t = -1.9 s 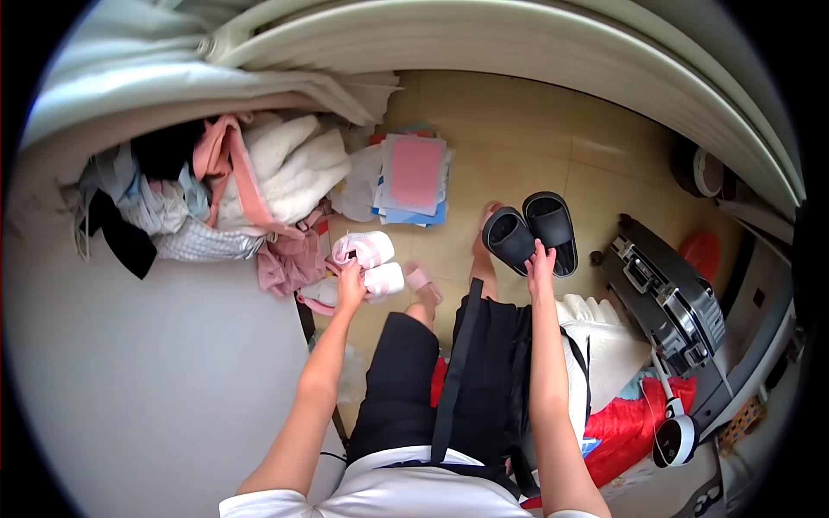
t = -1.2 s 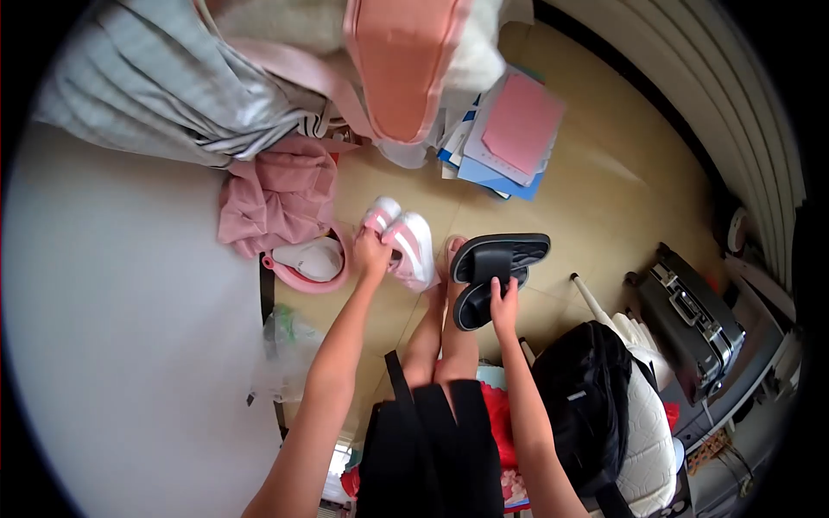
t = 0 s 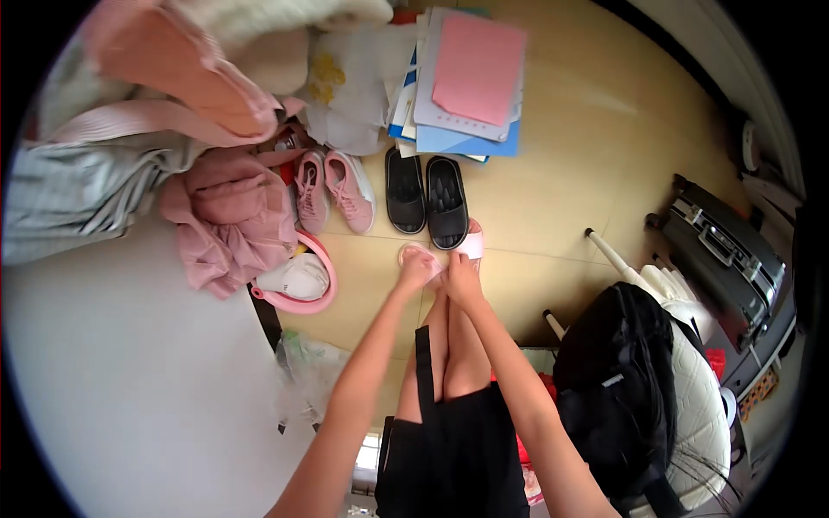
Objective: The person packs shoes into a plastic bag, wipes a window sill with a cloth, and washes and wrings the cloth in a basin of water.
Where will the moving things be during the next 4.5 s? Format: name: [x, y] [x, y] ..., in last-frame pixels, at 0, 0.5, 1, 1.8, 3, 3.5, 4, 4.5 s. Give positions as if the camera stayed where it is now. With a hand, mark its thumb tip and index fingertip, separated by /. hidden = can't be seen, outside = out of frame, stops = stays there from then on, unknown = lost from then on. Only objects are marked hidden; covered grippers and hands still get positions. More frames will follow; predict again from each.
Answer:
left hand: [429, 261]/[430, 256] [474, 375]/[477, 362] [788, 318]/[774, 276] unknown
right hand: [445, 271]/[450, 251] [495, 406]/[496, 381] [792, 330]/[794, 298] unknown

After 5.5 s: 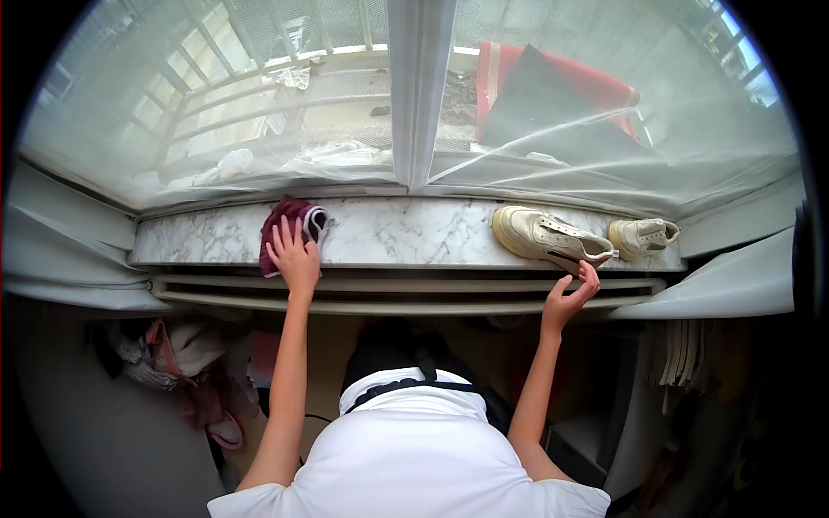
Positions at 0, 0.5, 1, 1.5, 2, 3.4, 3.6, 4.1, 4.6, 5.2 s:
maroon cloth with white trim: [293, 234] [403, 234] [199, 234] [143, 238] [141, 247] [160, 239] [174, 236] [302, 229] [432, 235] [399, 228]
left hand: [307, 243]/[298, 219] [427, 255]/[423, 226] [207, 240]/[199, 222] [146, 240]/[141, 230] [145, 252]/[134, 250] [161, 242]/[148, 238] [181, 233]/[163, 228] [318, 240]/[295, 210] [388, 238]/[399, 217] [334, 230]/[339, 223]
right hand: [570, 277]/[584, 262] [414, 247]/[412, 232] [254, 251]/[245, 236] [188, 266]/[180, 254] [199, 273]/[191, 259] [218, 280]/[214, 267] [219, 284]/[215, 271] [313, 286]/[317, 272] [418, 243]/[448, 221] [377, 237]/[386, 210]

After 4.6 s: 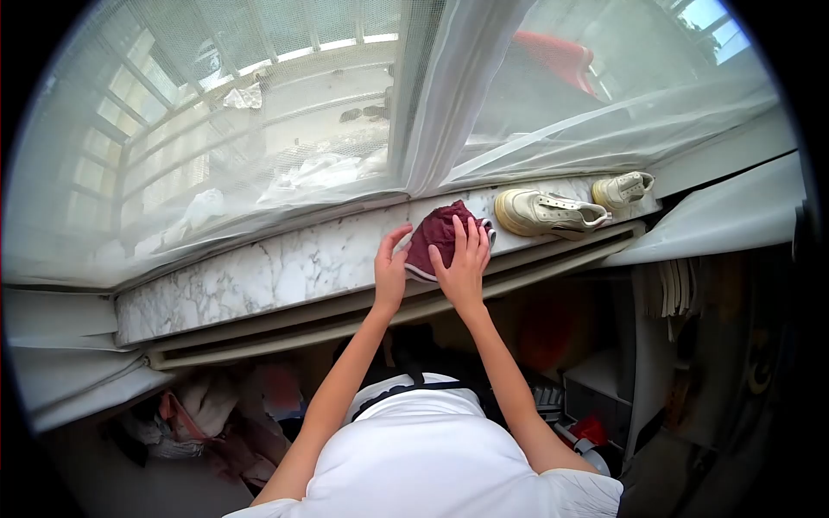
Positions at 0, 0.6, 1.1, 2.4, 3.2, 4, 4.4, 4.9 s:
maroon cloth with white trim: [447, 238] [410, 239] [443, 235] [570, 214] [447, 227] [435, 230] [455, 229] [477, 228]
white sneaker with green stripe: [549, 214] [549, 214] [549, 214] [579, 185] [341, 253] [315, 252] [314, 263] [309, 263]
left hand: [404, 252]/[410, 228] [351, 260]/[356, 251] [543, 259]/[558, 248] [604, 194]/[601, 180] [297, 277]/[300, 241] [309, 243]/[297, 239] [300, 252]/[287, 259] [286, 255]/[281, 263]
right hand: [434, 249]/[459, 222] [389, 253]/[393, 223] [429, 255]/[431, 226] [563, 228]/[565, 206] [436, 247]/[425, 226] [418, 251]/[412, 223] unknown

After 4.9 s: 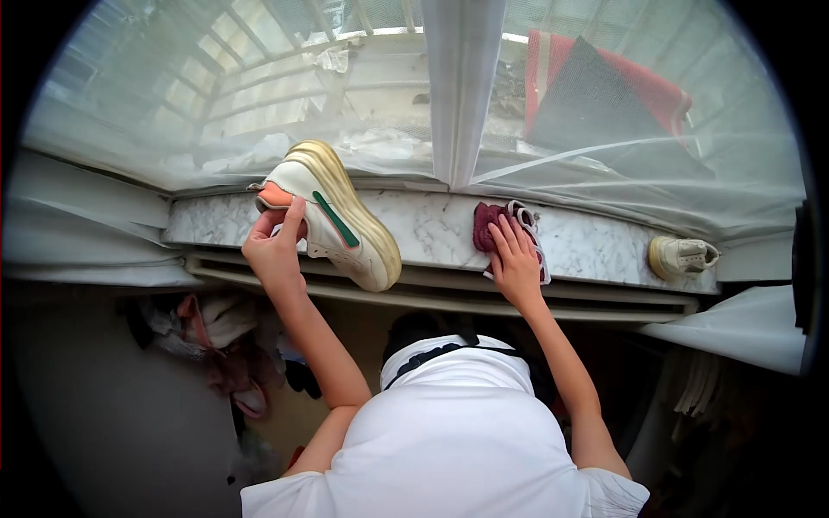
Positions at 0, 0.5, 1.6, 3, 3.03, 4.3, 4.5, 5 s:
maroon cloth with white trim: [509, 238] [550, 241] [506, 236] [461, 233] [461, 235] [223, 252] [240, 222] [283, 217]
white sneaker with green stripe: [330, 216] [319, 225] [258, 235] [206, 255] [208, 254] [143, 263] [147, 259] [191, 256]
left hand: [297, 198]/[294, 205] [280, 208]/[279, 214] [228, 238]/[226, 238] [184, 261]/[185, 259] [184, 261]/[185, 259] [143, 263]/[144, 263] [148, 261]/[148, 260] [183, 260]/[181, 254]
right hand: [496, 254]/[495, 226] [533, 246]/[543, 222] [481, 238]/[500, 217] [457, 226]/[466, 211] [452, 228]/[463, 212] [215, 250]/[215, 239] [228, 228]/[230, 212] [368, 237]/[371, 223]

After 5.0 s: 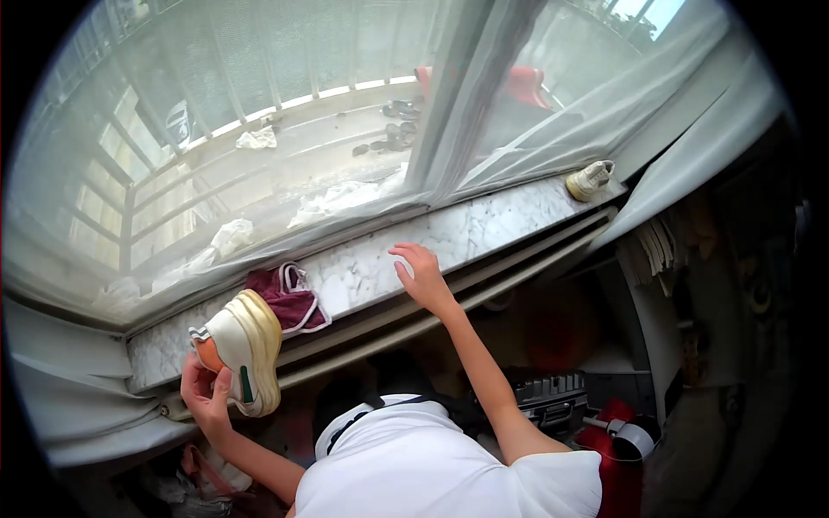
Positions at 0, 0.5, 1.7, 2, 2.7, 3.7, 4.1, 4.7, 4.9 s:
white sneaker with green stripe: [244, 351] [507, 239] [493, 274] [433, 360] outside [316, 449] [260, 396] [209, 349] [207, 342]
white sneaker with green stripe: [589, 181] [589, 181] [579, 204] [509, 285] [369, 454] [401, 349] [386, 288] [348, 272] [347, 271]
left hand: [224, 368]/[215, 364] [496, 244]/[486, 241] [486, 283]/[478, 286] [423, 370]/[415, 378] outside [292, 454]/[291, 460] [229, 384]/[228, 396] [209, 322]/[203, 318] [219, 312]/[213, 304]
right hand: [397, 267]/[394, 254] [569, 203]/[572, 195] [595, 184]/[598, 178] [528, 249]/[524, 238] [349, 420]/[347, 422] [410, 285]/[407, 295] [380, 243]/[386, 245] [337, 245]/[344, 249] [343, 240]/[350, 245]

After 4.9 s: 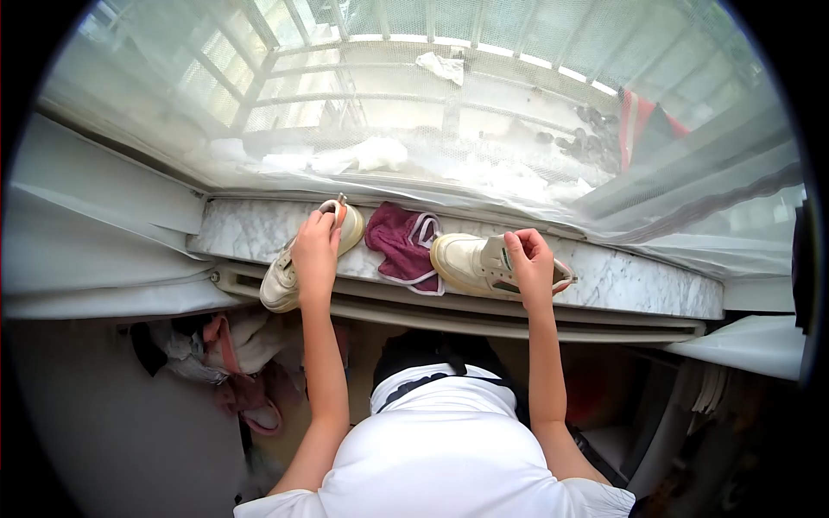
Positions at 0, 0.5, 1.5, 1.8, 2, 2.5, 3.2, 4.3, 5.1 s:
maroon cloth with white trim: [405, 246] [403, 236] [422, 256] [414, 255] [422, 256] [410, 252] stops
white sneaker with green stripe: [492, 265] [498, 260] [511, 266] [509, 269] [514, 268] [513, 266] [505, 261] [510, 266] [512, 266]
left hand: [337, 232]/[334, 221] [432, 271]/[430, 258] [508, 260]/[508, 250] [489, 252]/[489, 242] [506, 260]/[506, 252] [482, 243]/[480, 236] [397, 229]/[400, 204] [445, 266]/[464, 243] [403, 262]/[397, 255]
right hand: [508, 236]/[509, 243] [529, 239]/[524, 241] [533, 244]/[524, 243] [533, 245]/[525, 244] [535, 245]/[525, 245] [548, 243]/[537, 243] [554, 241]/[543, 242] [561, 245]/[555, 238] [579, 277]/[580, 266]

